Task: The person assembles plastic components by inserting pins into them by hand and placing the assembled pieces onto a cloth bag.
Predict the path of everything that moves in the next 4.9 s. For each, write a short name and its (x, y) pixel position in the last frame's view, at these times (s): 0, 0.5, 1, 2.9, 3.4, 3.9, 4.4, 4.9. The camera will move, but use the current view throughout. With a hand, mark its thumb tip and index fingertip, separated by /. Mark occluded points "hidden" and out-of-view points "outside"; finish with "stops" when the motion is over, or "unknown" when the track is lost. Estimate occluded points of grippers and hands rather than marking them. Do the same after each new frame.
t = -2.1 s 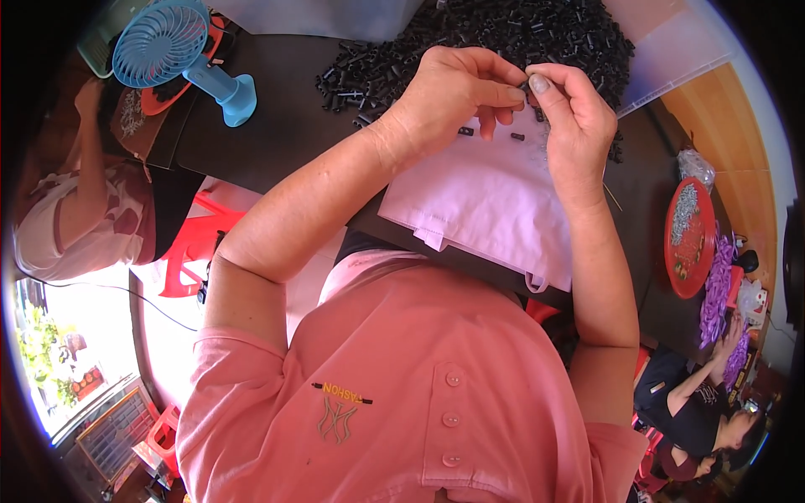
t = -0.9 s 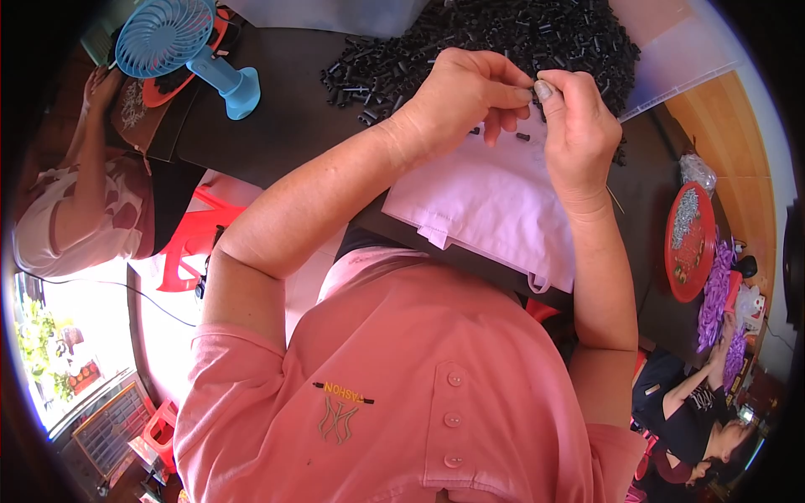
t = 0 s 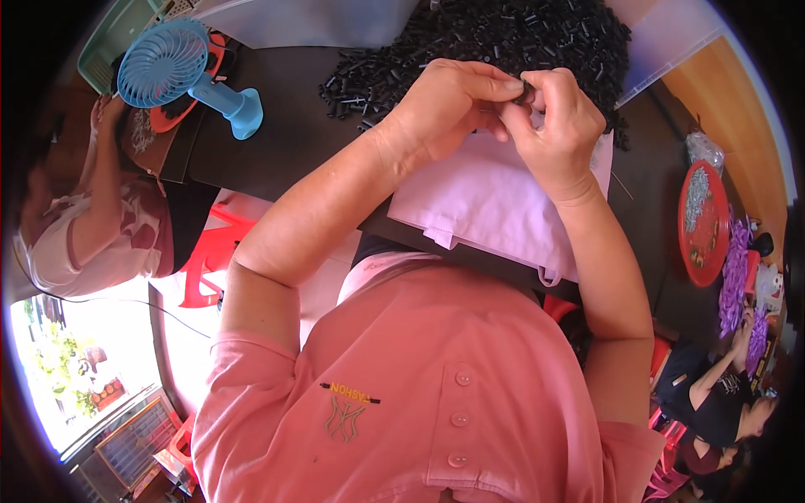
small metal pin: hidden hidden hidden hidden hidden (549, 115) (581, 105) (574, 109)
left hand: (510, 81)/(520, 92) (512, 70)/(521, 94) outside (527, 131)/(527, 126) (533, 135)/(533, 128) (538, 124)/(538, 116) (571, 109)/(566, 100) (511, 104)/(507, 94)
right hand: (518, 97)/(528, 82) (512, 97)/(537, 85) (568, 60)/(589, 32) (582, 112)/(583, 103) (584, 113)/(585, 104) (583, 115)/(582, 108) (587, 104)/(576, 113) (581, 111)/(575, 112)

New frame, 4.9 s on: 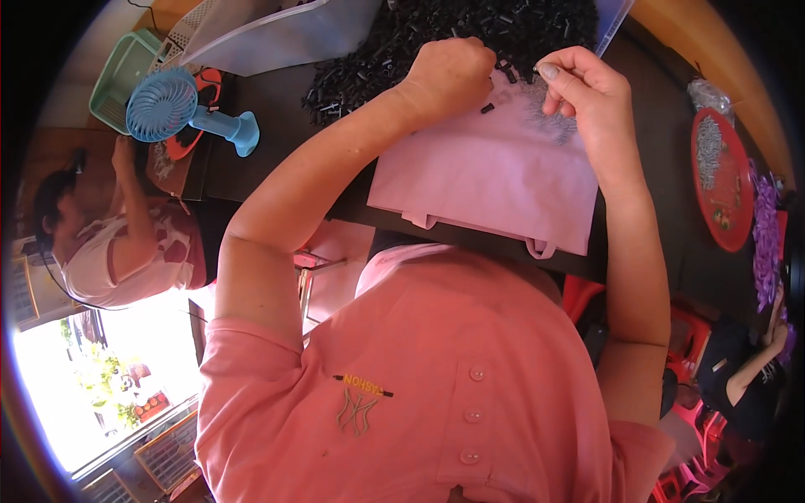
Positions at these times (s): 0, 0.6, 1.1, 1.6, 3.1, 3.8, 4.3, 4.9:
small black plastic component: hidden (517, 85) (507, 75) (503, 72) (512, 82) (508, 74) (518, 82) (519, 97)
small metal pin: (537, 68) (521, 81) hidden hidden hidden hidden hidden hidden
left hand: (486, 81)/(481, 72) (511, 86)/(513, 86) (498, 82)/(502, 76) (491, 69)/(496, 68) (508, 93)/(511, 87) (500, 83)/(502, 82) (510, 91)/(514, 93) (510, 81)/(516, 92)
right hand: (545, 69)/(541, 72) (528, 83)/(531, 82) (514, 84)/(520, 85) (520, 84)/(515, 76) (529, 79)/(510, 58) (516, 85)/(508, 63) (508, 93)/(517, 77) (513, 102)/(521, 89)

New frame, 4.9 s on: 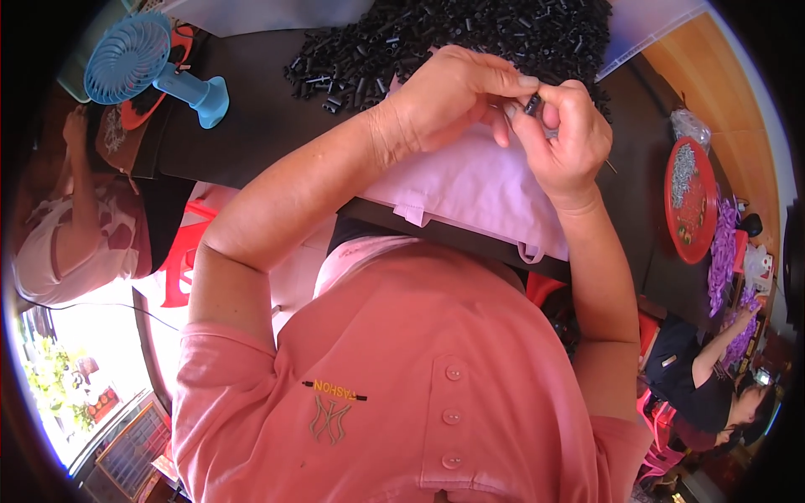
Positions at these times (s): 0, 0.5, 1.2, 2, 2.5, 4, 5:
small black plastic component: hidden hidden hidden hidden hidden (519, 75) (489, 39)
small metal pin: hidden hidden hidden (531, 84) (555, 72) hidden hidden
right hand: (523, 107)/(539, 98) (580, 76)/(598, 63) (573, 81)/(577, 74) (540, 92)/(537, 83) (567, 79)/(556, 71) (533, 90)/(530, 73) (500, 84)/(496, 79)

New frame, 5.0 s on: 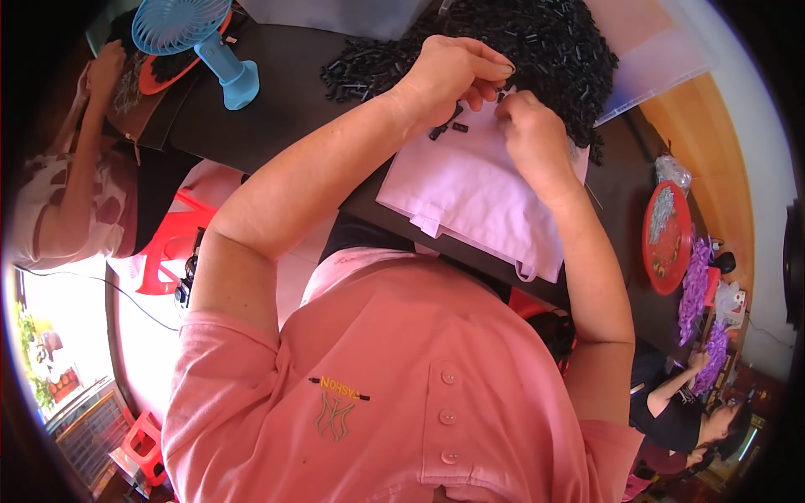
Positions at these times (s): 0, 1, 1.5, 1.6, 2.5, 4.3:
small black plastic component: (511, 78) (530, 105) (531, 109) (531, 109) (523, 106) hidden
left hand: (506, 71)/(506, 72) (525, 113)/(523, 112) (524, 110)/(524, 110) (524, 110)/(524, 110) (520, 112)/(518, 111) outside
right hand: (510, 119)/(507, 114) (543, 97)/(535, 92) (539, 97)/(536, 92) (540, 98)/(537, 93) (530, 107)/(531, 99) (596, 95)/(601, 81)

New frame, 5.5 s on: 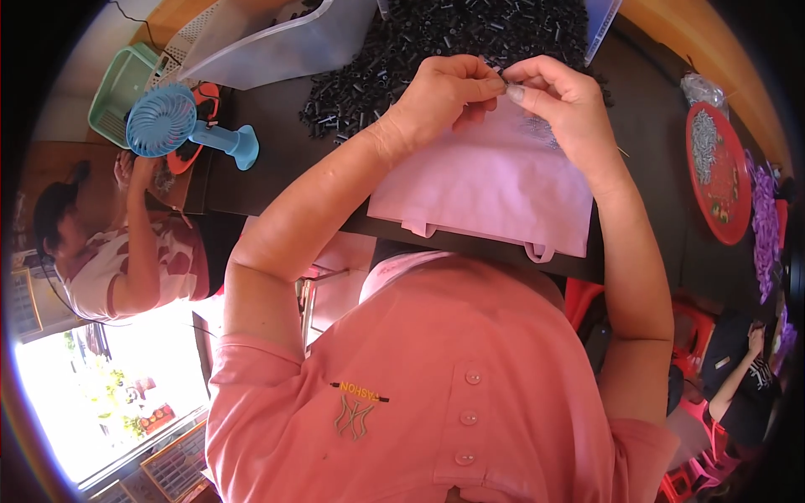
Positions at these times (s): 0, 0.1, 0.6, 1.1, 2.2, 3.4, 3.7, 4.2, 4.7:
small metal pin: (506, 83) (502, 86) (509, 87) (501, 95) (506, 101) (499, 92) (502, 89) (498, 92) (516, 82)
left hand: (499, 83)/(498, 94) (498, 83)/(498, 96) (490, 107)/(485, 106) (502, 106)/(499, 98) (500, 107)/(498, 106) (494, 98)/(492, 104) (492, 98)/(489, 93) (491, 95)/(491, 88) (469, 124)/(470, 112)
right hand: (516, 88)/(513, 83) (507, 92)/(505, 86) (521, 87)/(512, 85) (511, 95)/(501, 88) (518, 98)/(506, 75) (504, 89)/(502, 97) (506, 86)/(503, 95) (504, 91)/(499, 95) (522, 80)/(520, 80)

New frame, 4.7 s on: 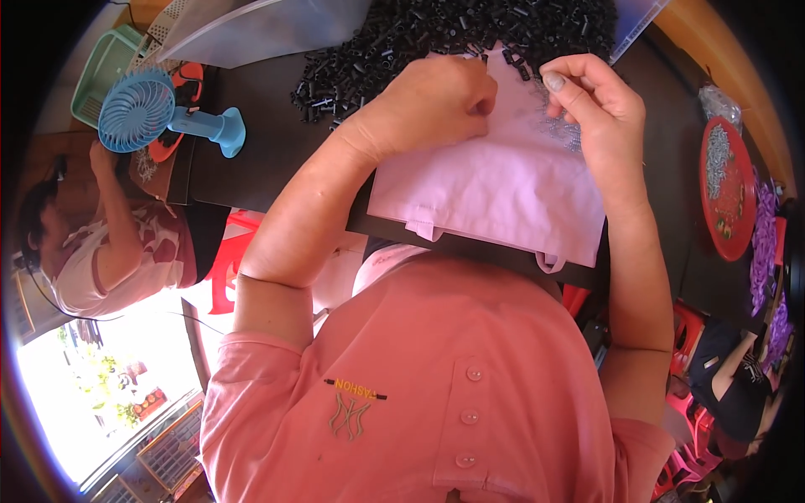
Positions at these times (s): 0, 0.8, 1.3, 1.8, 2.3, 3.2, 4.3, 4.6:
small metal pin: (542, 77) (526, 85) (526, 86) (528, 84) (527, 84) (521, 87) (571, 60) (577, 56)
left hand: (483, 115)/(485, 103) (516, 100)/(514, 87) (512, 94)/(512, 85) (518, 96)/(520, 81) (516, 94)/(515, 86) (511, 92)/(510, 90) (448, 21)/(449, 26) (481, 50)/(488, 47)
right hand: (549, 76)/(547, 75) (532, 85)/(521, 99) (536, 89)/(525, 97) (536, 81)/(520, 93) (532, 87)/(524, 98) (526, 93)/(523, 94) (580, 66)/(572, 57) (588, 62)/(579, 53)

